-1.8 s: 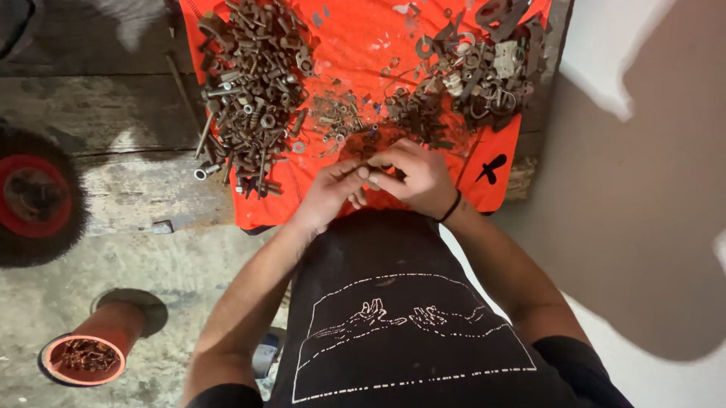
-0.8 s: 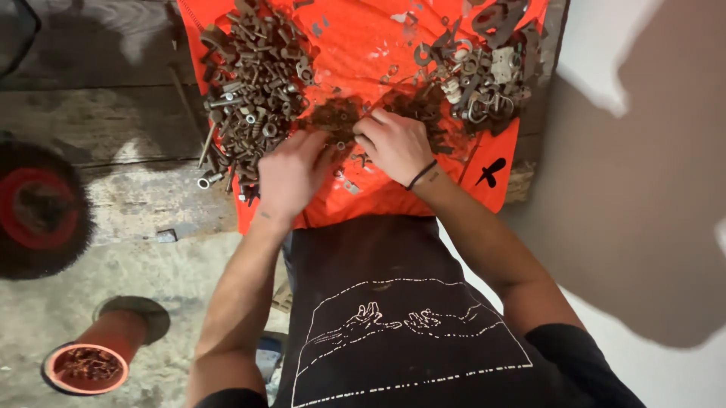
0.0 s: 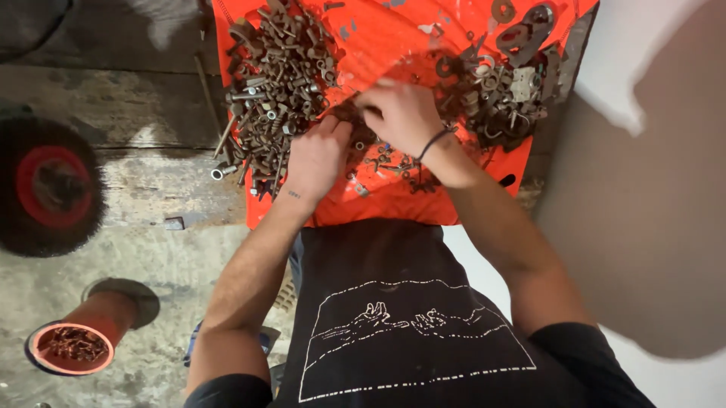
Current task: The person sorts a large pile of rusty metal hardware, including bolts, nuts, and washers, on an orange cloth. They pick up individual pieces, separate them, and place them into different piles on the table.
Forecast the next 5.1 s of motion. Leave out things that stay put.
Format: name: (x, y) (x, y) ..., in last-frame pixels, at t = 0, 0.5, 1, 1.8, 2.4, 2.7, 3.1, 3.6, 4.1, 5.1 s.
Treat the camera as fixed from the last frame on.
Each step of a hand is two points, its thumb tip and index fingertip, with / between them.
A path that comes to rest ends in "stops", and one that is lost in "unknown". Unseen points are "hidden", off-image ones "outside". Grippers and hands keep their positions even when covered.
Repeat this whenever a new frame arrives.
left hand: (346, 142)/(342, 137) (319, 122)/(315, 114) (276, 96)/(271, 85) (321, 147)/(316, 136) (351, 209)/(357, 214) (310, 251)/(300, 245) outside (185, 240)/(179, 233) (369, 206)/(371, 192) (366, 106)/(363, 100)
right hand: (363, 111)/(361, 103) (364, 127)/(370, 124) (380, 100)/(381, 96) (361, 120)/(365, 111) (371, 198)/(372, 188) (362, 208)/(359, 203) (357, 194)/(355, 185) (395, 184)/(395, 175) (412, 166)/(411, 158) (400, 160)/(402, 152)

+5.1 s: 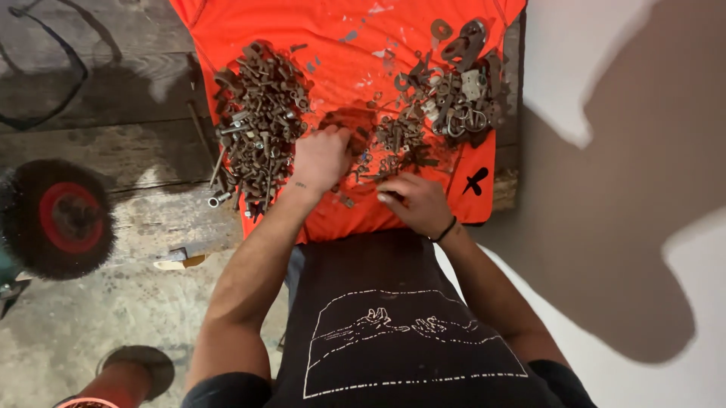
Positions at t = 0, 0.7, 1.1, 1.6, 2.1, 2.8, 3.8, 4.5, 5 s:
left hand: (345, 148)/(342, 142) (349, 142)/(351, 140) (346, 143)/(352, 138) (316, 181)/(312, 172) (349, 188)/(363, 186) (255, 140)/(264, 127) (331, 200)/(331, 191) (279, 154)/(270, 150) (290, 161)/(283, 153)
right hand: (380, 197)/(381, 189) (367, 168)/(371, 159) (379, 170)/(385, 164) (387, 186)/(389, 182) (373, 195)/(371, 188) (336, 165)/(338, 154) (347, 198)/(341, 189) (350, 166)/(348, 155) (331, 130)/(331, 122)

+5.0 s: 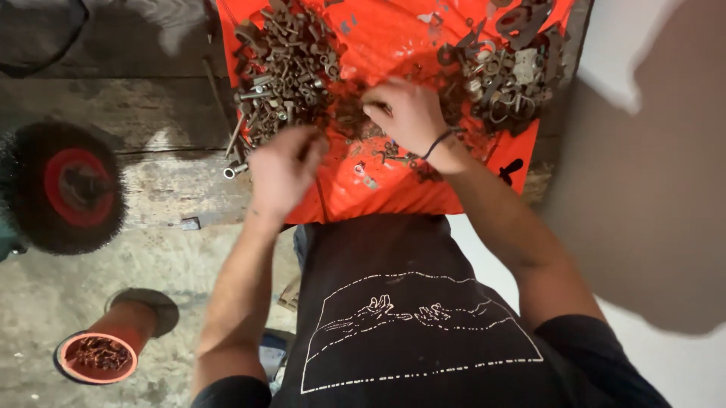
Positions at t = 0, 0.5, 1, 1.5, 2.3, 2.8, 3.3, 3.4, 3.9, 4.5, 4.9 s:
small dark nut: hidden hidden hidden hidden (398, 141) (382, 158) (368, 174) (363, 171) (365, 181) (376, 182) (381, 185)
left hand: (320, 142)/(313, 133) (348, 171)/(340, 162) (334, 177)/(339, 162) (360, 127)/(361, 110) (394, 144)/(400, 133) (393, 176)/(395, 147) (362, 177)/(371, 175) (358, 175)/(365, 166) (360, 188)/(363, 176) (373, 190)/(374, 183) (377, 192)/(378, 187)
right hand: (365, 109)/(365, 100) (400, 101)/(398, 90) (402, 121)/(405, 114) (420, 133)/(426, 125) (419, 159)/(426, 145) (424, 162)/(430, 151) (370, 186)/(373, 161) (381, 168)/(383, 141) (396, 117)/(397, 110) (518, 111)/(517, 109) (538, 125)/(526, 121)

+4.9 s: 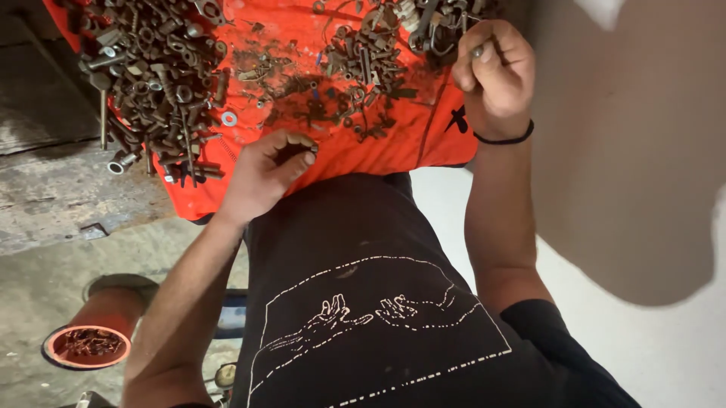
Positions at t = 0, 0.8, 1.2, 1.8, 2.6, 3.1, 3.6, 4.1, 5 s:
left hand: (310, 158)/(311, 151) (377, 140)/(378, 149) (353, 163)/(352, 152) (294, 174)/(291, 162) (260, 136)/(250, 122) (134, 107)/(111, 93) (265, 167)/(259, 147) (264, 156)/(254, 145) (287, 153)/(270, 138)
right hand: (483, 49)/(470, 45) (394, 137)/(391, 122) (463, 50)/(470, 26) (344, 71)/(348, 54) (296, 136)/(293, 116) (286, 120)/(278, 99) (205, 92)/(199, 76) (231, 104)/(220, 94) (281, 153)/(271, 135)

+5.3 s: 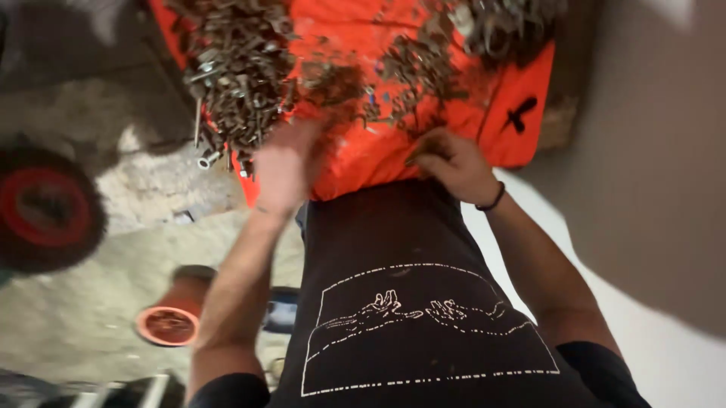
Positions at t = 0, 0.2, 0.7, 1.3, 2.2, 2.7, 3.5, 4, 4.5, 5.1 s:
left hand: (329, 148)/(324, 131) (325, 125)/(325, 111) (359, 106)/(355, 70) (303, 152)/(302, 135) (379, 144)/(380, 124) (364, 140)/(361, 120) (324, 122)/(322, 106) (347, 129)/(338, 98) (397, 91)/(401, 62) (358, 116)/(352, 100)
right hand: (422, 162)/(420, 154) (484, 175)/(482, 168) (455, 180)/(455, 175) (419, 140)/(420, 133) (521, 70)/(533, 50) (457, 65)/(462, 40) (425, 110)/(426, 91) (428, 66)/(432, 55) (543, 28)/(557, 8) (444, 82)/(442, 61)

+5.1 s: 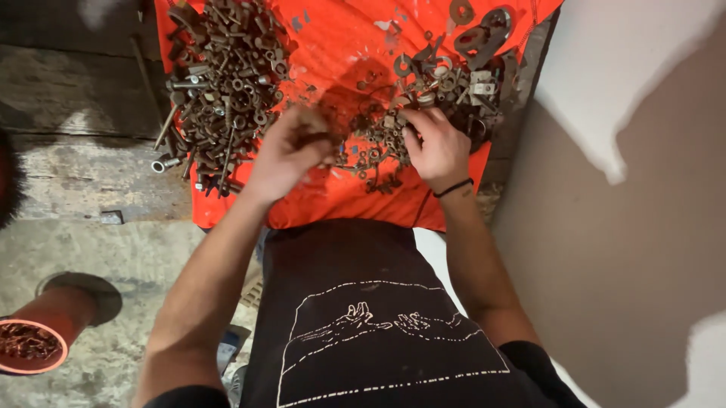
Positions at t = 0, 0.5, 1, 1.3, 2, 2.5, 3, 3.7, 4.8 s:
small steel hex nut: hidden (393, 137) (365, 166) hidden hidden hidden hidden hidden hidden
left hand: (326, 145)/(322, 130) (342, 172)/(358, 161) (361, 169)/(364, 151) (253, 99)/(250, 78) (354, 150)/(358, 132) (372, 139)/(381, 130) (369, 148)/(370, 137) (424, 124)/(430, 112) (344, 157)/(345, 144)
right hand: (404, 129)/(403, 111) (404, 136)/(395, 126) (378, 170)/(374, 157) (400, 158)/(400, 144) (400, 137)/(404, 130) (432, 140)/(437, 130) (391, 148)/(395, 144) (469, 126)/(481, 112) (412, 151)/(410, 137)

